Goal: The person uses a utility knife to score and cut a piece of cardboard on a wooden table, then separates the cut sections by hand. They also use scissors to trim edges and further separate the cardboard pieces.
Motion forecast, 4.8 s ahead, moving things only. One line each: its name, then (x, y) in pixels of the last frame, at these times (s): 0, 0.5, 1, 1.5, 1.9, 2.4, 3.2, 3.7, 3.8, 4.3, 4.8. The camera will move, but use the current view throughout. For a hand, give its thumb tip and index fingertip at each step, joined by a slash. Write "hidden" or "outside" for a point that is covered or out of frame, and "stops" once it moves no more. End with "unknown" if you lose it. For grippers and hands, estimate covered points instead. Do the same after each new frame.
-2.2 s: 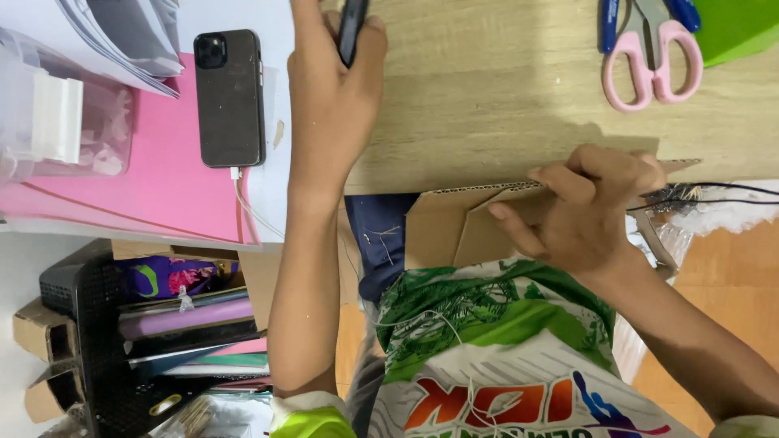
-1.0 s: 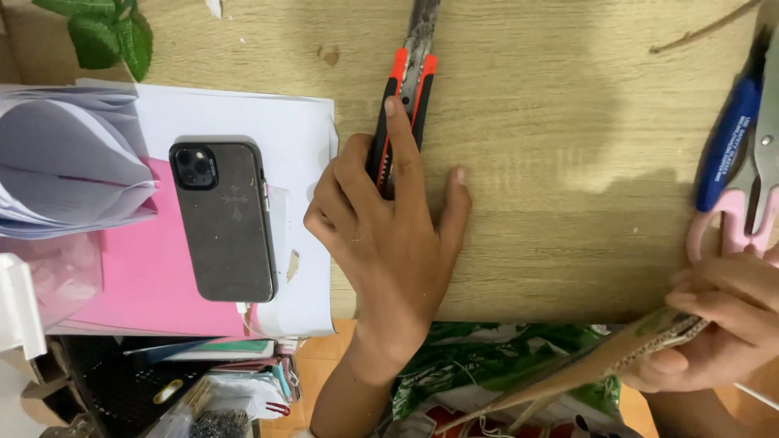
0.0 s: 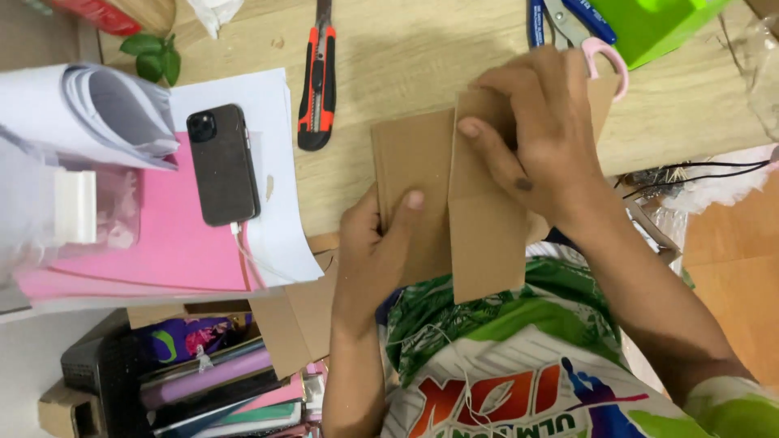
pink-handled scissors: (572, 27) (572, 27) (572, 27) (572, 27) (572, 27) (572, 27) (572, 27) (572, 27) (572, 27) (629, 90) (736, 299)
large creased cardboard sheet: (441, 195) (473, 206) (513, 279) (524, 298) (534, 305) (566, 312) (573, 334) (572, 327) (566, 295) (543, 265) (526, 229)
wider cardboard strip: (487, 213) (553, 27) (526, 147) stops
left hand: (407, 191)/(418, 182) (380, 219)/(386, 186) (440, 247)/(450, 218) (463, 266)/(484, 234) (462, 281)/(475, 268) (514, 295)/(519, 278) (567, 283)/(567, 282) (547, 289)/(543, 265) (536, 287)/(531, 259) (461, 283)/(461, 262) (424, 261)/(430, 235)
right hand: (466, 115)/(487, 84) outside (503, 184)/(496, 150) (554, 216)/(528, 191) (563, 242)/(544, 227) (613, 240)/(596, 234) (568, 284)/(559, 273) (568, 267)/(573, 252) (588, 242)/(587, 223) (618, 132)/(659, 91) (746, 358)/(668, 254)

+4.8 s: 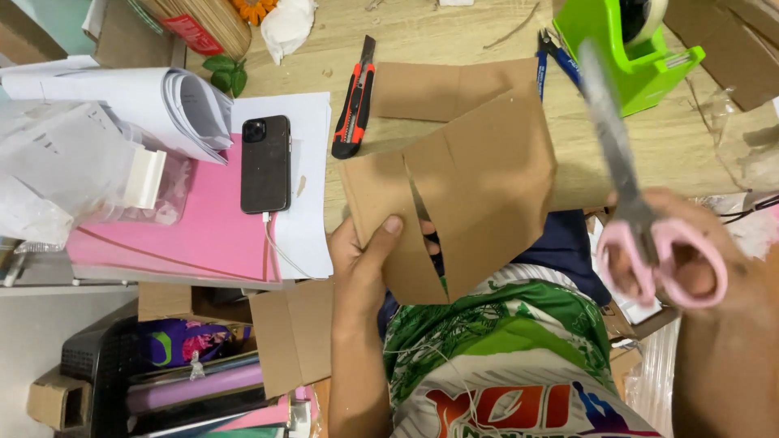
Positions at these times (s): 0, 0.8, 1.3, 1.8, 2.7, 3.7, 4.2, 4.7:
pink-handled scissors: (635, 217) (486, 286) (480, 271) (527, 246) (468, 302) (450, 279) (441, 276) (443, 280)
large creased cardboard sheet: (484, 195) (511, 181) (520, 176) (498, 149) (493, 135) (493, 133) (495, 136) (494, 141)
narrow cardboard strip: hidden hidden hidden (359, 141) (388, 132) (370, 137) (379, 150) (377, 155)
left hand: (399, 219)/(407, 208) (422, 217)/(437, 213) (432, 221)/(443, 214) (357, 103)/(363, 91) (388, 194)/(385, 222) (384, 208)/(385, 240) (385, 206)/(387, 238) (378, 208)/(381, 239)
right hand: (667, 287)/(603, 215) (496, 331)/(480, 268) (485, 302)/(475, 251) (529, 284)/(528, 223) (492, 343)/(458, 310) (460, 312)/(441, 267) (451, 306)/(430, 285) (441, 311)/(433, 292)

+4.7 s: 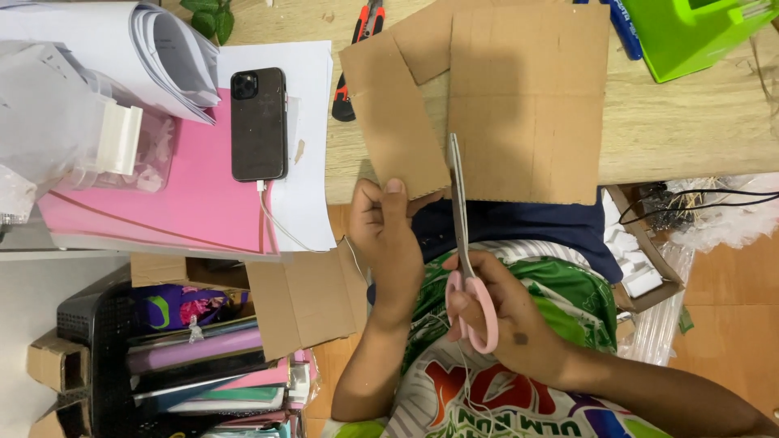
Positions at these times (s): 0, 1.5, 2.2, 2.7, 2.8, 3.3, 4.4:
pink-handled scissors: (466, 268) (750, 128) stops
large creased cardboard sheet: (528, 105) (585, 113) (553, 149) (551, 196) (548, 211) (524, 238) (566, 204)
narrow cardboard strip: (393, 118) (403, 54) stops
left hand: (388, 180)/(390, 215) (490, 233)/(514, 197) (545, 233)/(493, 149) (538, 268)/(490, 172) (542, 268)/(500, 172) (539, 279)/(515, 182) (516, 220)/(481, 185)
right hand: (455, 295)/(444, 272) (653, 159)/(635, 138) (573, 200)/(576, 166) (519, 255)/(532, 226) (515, 266)/(528, 231) (511, 270)/(514, 224) (549, 280)/(624, 239)

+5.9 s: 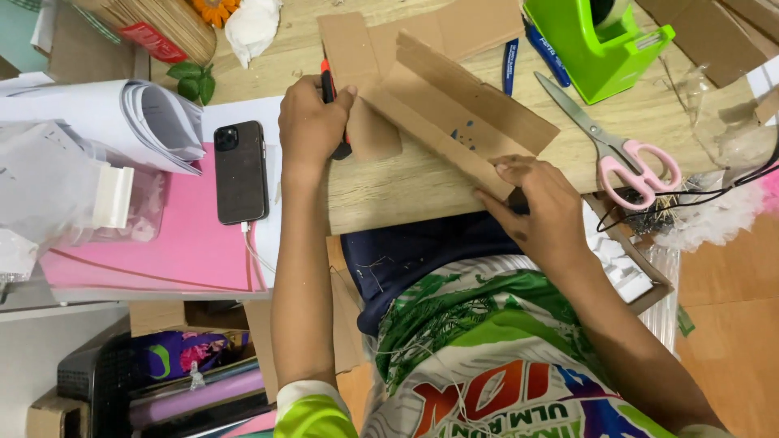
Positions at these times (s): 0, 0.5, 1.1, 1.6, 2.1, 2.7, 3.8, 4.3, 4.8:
orange and black utility knife: (329, 91) (279, 87) (420, 175) (458, 224) (425, 215) (444, 239) (479, 299) (489, 307) (491, 318)
large creased cardboard sheet: (460, 119) (458, 102) (495, 144) (521, 167) (530, 154) (475, 117) (529, 207) (524, 227) (522, 227)
narrow cardboard strip: (359, 83) (313, 75) (354, 107) stops
left hand: (349, 87)/(333, 95) (278, 74)/(286, 96) (429, 184)/(417, 132) (439, 234)/(467, 204) (410, 216)/(428, 196) (442, 252)/(440, 227) (496, 302)/(488, 272) (519, 325)/(506, 304) (504, 308)/(505, 316)
right hand: (478, 191)/(502, 176) (486, 172)/(519, 139) (535, 192)/(570, 144) (542, 230)/(556, 220) (576, 214)/(596, 203) (479, 208)/(484, 189) (566, 248)/(557, 250) (555, 289)/(541, 286) (558, 294)/(536, 289)

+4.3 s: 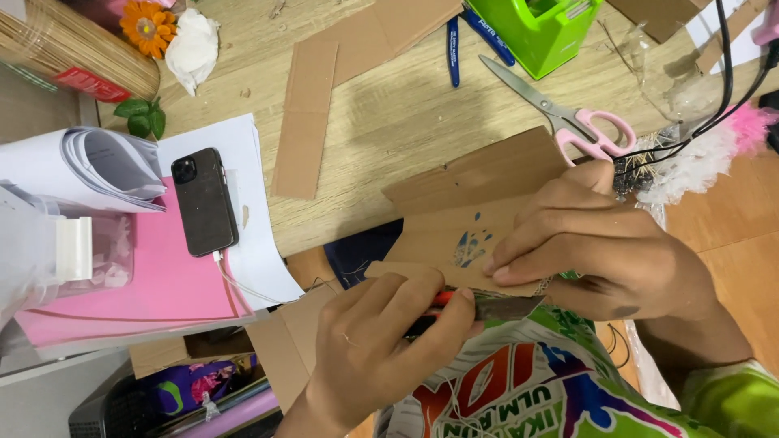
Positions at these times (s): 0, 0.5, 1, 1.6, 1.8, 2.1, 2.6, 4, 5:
orange and black utility knife: (453, 304) (456, 315) (444, 313) (439, 313) (439, 308) (439, 306) (429, 301) (392, 293) (358, 274)
large creased cardboard sheet: (475, 219) (472, 220) (472, 212) (459, 216) (459, 215) (455, 214) (450, 209) (475, 197) (489, 179)
left hand: (480, 320)/(464, 300) (465, 305)/(465, 313) (453, 309)/(444, 309) (461, 327)/(448, 310) (455, 306)/(450, 308) (460, 305)/(449, 305) (433, 294)/(438, 301) (394, 286)/(394, 294) (347, 264)/(354, 274)
right hand: (513, 277)/(499, 276) (517, 282)/(494, 280) (522, 274)/(500, 270) (511, 266)/(491, 274) (509, 267)/(491, 278) (504, 270)/(488, 272) (512, 255)/(496, 267) (557, 243)/(548, 248) (561, 226)/(564, 226)

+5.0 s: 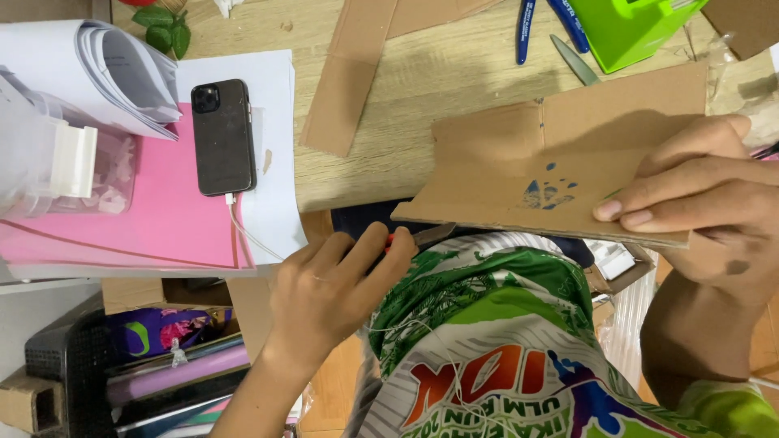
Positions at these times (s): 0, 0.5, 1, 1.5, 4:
orange and black utility knife: (396, 241) (422, 207) (464, 170) (478, 123) (485, 129)
large creased cardboard sheet: (554, 164) (565, 103) (509, 39) (501, 24) (511, 31)
left hand: (384, 229)/(393, 241) (418, 214)/(398, 223) (459, 192)/(453, 146) (463, 140)/(471, 98) (474, 141)/(471, 99)
right hand: (625, 226)/(628, 227) (620, 153)/(585, 140) (526, 48)/(523, 49) (565, 43)/(551, 39) (570, 36)/(532, 36)

